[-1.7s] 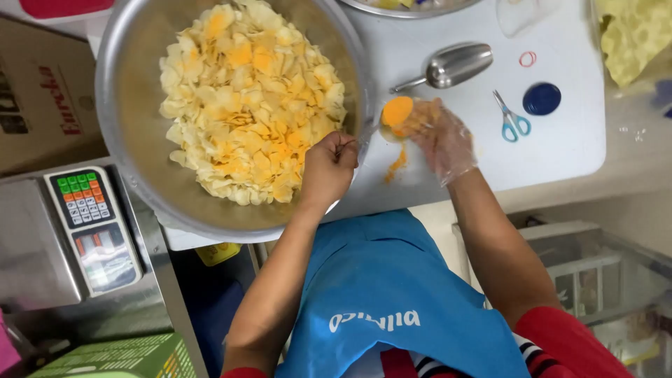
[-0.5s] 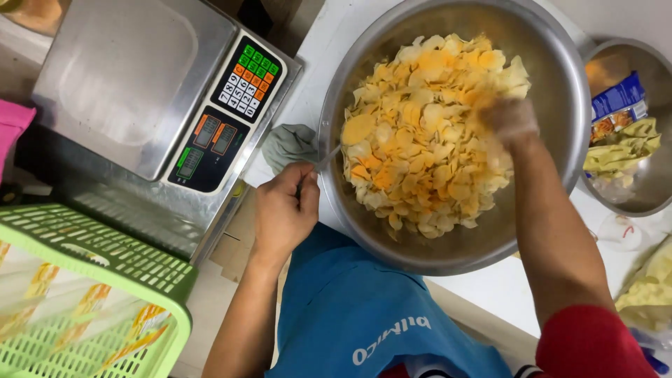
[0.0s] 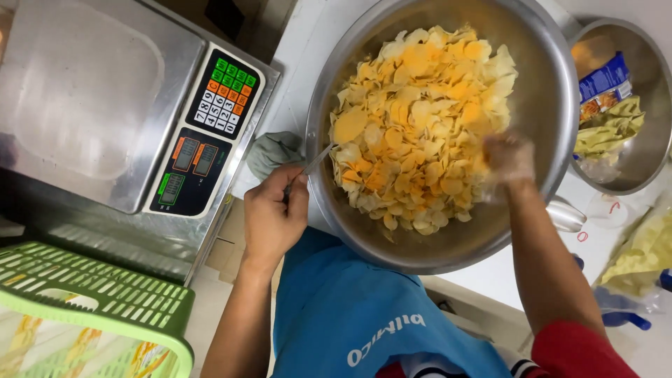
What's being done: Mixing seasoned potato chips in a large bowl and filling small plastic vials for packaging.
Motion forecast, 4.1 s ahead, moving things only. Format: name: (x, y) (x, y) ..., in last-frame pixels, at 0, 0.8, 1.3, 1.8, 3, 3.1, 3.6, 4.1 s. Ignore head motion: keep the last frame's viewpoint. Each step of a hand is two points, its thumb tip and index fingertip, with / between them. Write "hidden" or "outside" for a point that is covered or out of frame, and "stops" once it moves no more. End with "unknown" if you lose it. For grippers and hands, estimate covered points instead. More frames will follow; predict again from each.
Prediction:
metal spoon: (328, 150) (342, 154) (346, 151) (337, 164) (417, 200) (411, 204) (530, 252) (527, 235)
left hand: (299, 177)/(307, 174) (314, 179)/(323, 178) (318, 178)/(326, 176) (308, 195)/(314, 194) (393, 225)/(393, 223) (395, 222)/(389, 219) (511, 262)/(503, 258) (518, 251)/(512, 248)
right hand: (483, 150)/(492, 165) (480, 120)/(468, 134) (450, 162)/(448, 171) (378, 100)/(403, 81) (438, 211)/(444, 184) (452, 212)/(461, 191) (599, 266)/(605, 257) (606, 302)/(611, 294)

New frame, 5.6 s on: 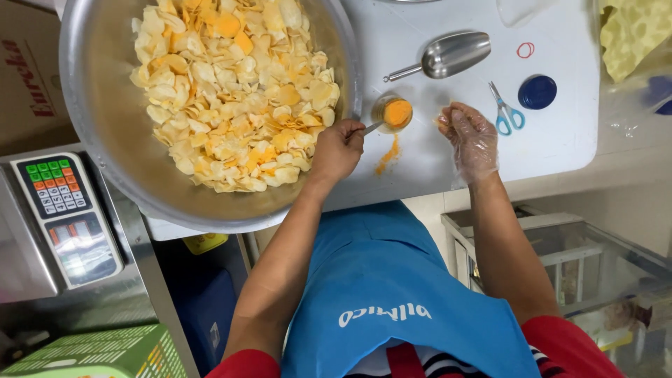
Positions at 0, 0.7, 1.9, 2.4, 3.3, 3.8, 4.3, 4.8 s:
metal spoon: (379, 124) (233, 133) (52, 215) (58, 191) (90, 206) (88, 200) (86, 204) (79, 216)
pile of potato chips: (235, 92) (235, 92) (235, 92) (235, 92) (235, 92) (219, 99) (218, 105) (216, 96)
left hand: (358, 133)/(363, 129) (227, 172)/(232, 159) (58, 247)/(60, 232) (57, 225)/(65, 210) (87, 237)/(96, 225) (83, 233)/(89, 221) (80, 237)/(86, 226) (70, 251)/(78, 240)
right hand: (454, 113)/(453, 105) (268, 74)/(257, 94) (226, 33)/(234, 17) (307, 53)/(302, 50) (264, 58)/(235, 8) (187, 98)/(206, 83) (181, 114)/(217, 102) (206, 184)/(199, 177)

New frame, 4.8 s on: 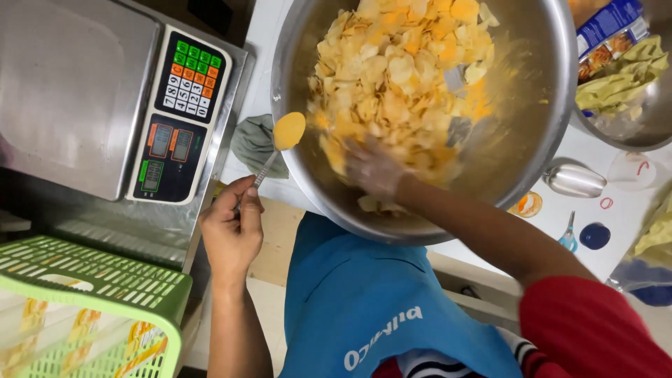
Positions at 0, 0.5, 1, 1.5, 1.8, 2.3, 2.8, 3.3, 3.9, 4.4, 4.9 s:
metal spoon: (274, 155) (334, 170) (418, 185) (523, 213) (538, 211) (537, 211) (539, 217) (557, 208) (422, 169) (280, 167) (271, 139)
pile of potato chips: (399, 92) (410, 102) (414, 111) (417, 112) (417, 112) (417, 112) (417, 112) (417, 112) (417, 112) (406, 95) (403, 107)
left hand: (247, 189)/(256, 179) (304, 198)/(312, 188) (392, 215)/(395, 202) (503, 229)/(497, 223) (525, 230)/(522, 226) (529, 219)/(518, 217) (529, 218)/(523, 214) (534, 229)/(527, 222) (383, 215)/(388, 198) (259, 205)/(264, 195) (250, 171)/(257, 163)
right hand: (352, 172)/(346, 159) (395, 177)/(411, 135) (404, 203)/(398, 180) (583, 211)/(597, 200) (604, 244)/(619, 234) (599, 256)/(614, 245) (584, 232)/(589, 224) (574, 181)/(552, 195) (534, 102)/(533, 83) (396, 30)/(389, 28) (354, 25)/(354, 8)

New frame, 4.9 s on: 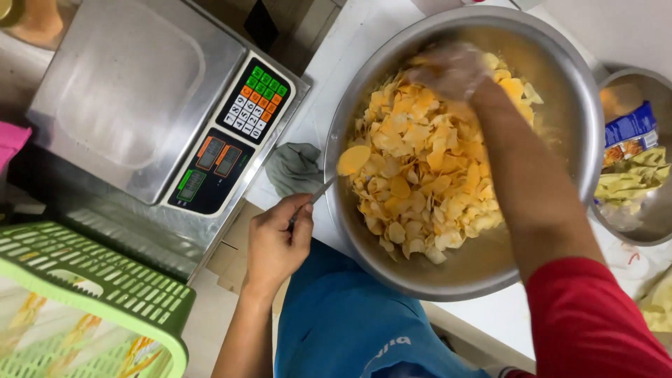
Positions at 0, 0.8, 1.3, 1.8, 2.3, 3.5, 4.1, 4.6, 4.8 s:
metal spoon: (334, 180) (340, 144) (341, 148) (366, 152) (352, 179) (540, 262) (553, 285) stops
pile of potato chips: (436, 163) (434, 156) (438, 164) (434, 167) (431, 176) (450, 167) (442, 172) stops
left hand: (308, 206)/(314, 199) (310, 171)/(317, 166) (312, 176)/(320, 171) (333, 179)/(341, 174) (324, 210)/(326, 202) (512, 277)/(512, 269) (543, 297)/(538, 294) (548, 293)/(538, 286) (545, 290)/(537, 283)
right hand: (413, 85)/(414, 70) (429, 142)/(458, 112) (386, 153)/(401, 133) (484, 159)/(511, 122) (388, 154)/(383, 123) (491, 246)/(503, 229) (620, 345)/(636, 339) (609, 345)/(625, 340) (604, 335)/(619, 329)

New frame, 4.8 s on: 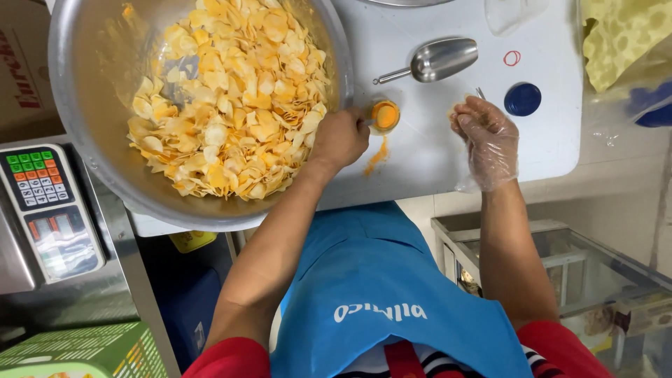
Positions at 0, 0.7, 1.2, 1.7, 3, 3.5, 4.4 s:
metal spoon: (373, 119) (258, 123) outside (15, 183) (77, 190) (80, 183) (102, 172)
pile of potato chips: (233, 103) (233, 103) (233, 103) (233, 103) (214, 89) (212, 92) (229, 114)
left hand: (363, 127)/(364, 124) (255, 160)/(250, 155) outside (16, 217)/(27, 204) (82, 225)/(92, 221) (83, 216)/(94, 212) (107, 206)/(111, 200)
right hand: (459, 119)/(469, 100) (293, 67)/(285, 84) (151, 116)/(160, 111) (184, 64)/(174, 78) (171, 89)/(168, 50) (210, 163)/(208, 137) (278, 144)/(273, 123)

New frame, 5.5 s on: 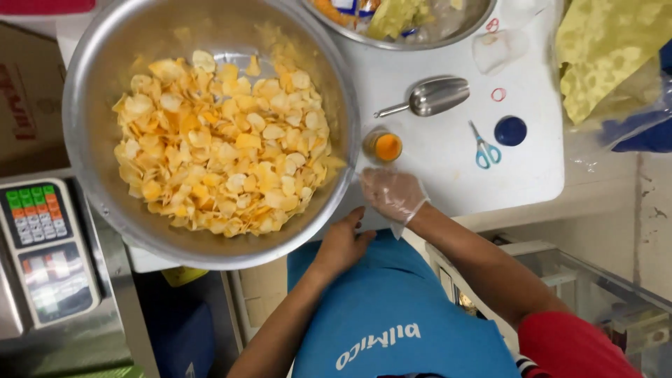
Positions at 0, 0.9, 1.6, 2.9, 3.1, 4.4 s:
small jar of orange seasoning: (383, 146) (384, 145) (411, 141) (443, 132) (445, 135) (461, 128)
round blue jar lid: (510, 130) hidden (433, 137) (462, 117) (508, 110) (467, 124)
left hand: (373, 231)/(364, 207) (392, 178)/(363, 148) (413, 160)/(394, 125) (433, 150)/(423, 114) (441, 151)/(429, 116) (463, 153)/(463, 104)
right hand: (363, 170)/(373, 173) (495, 117)/(498, 111) (427, 153)/(439, 118) (444, 142)/(472, 112) (469, 120)/(474, 113) (473, 139)/(482, 111)

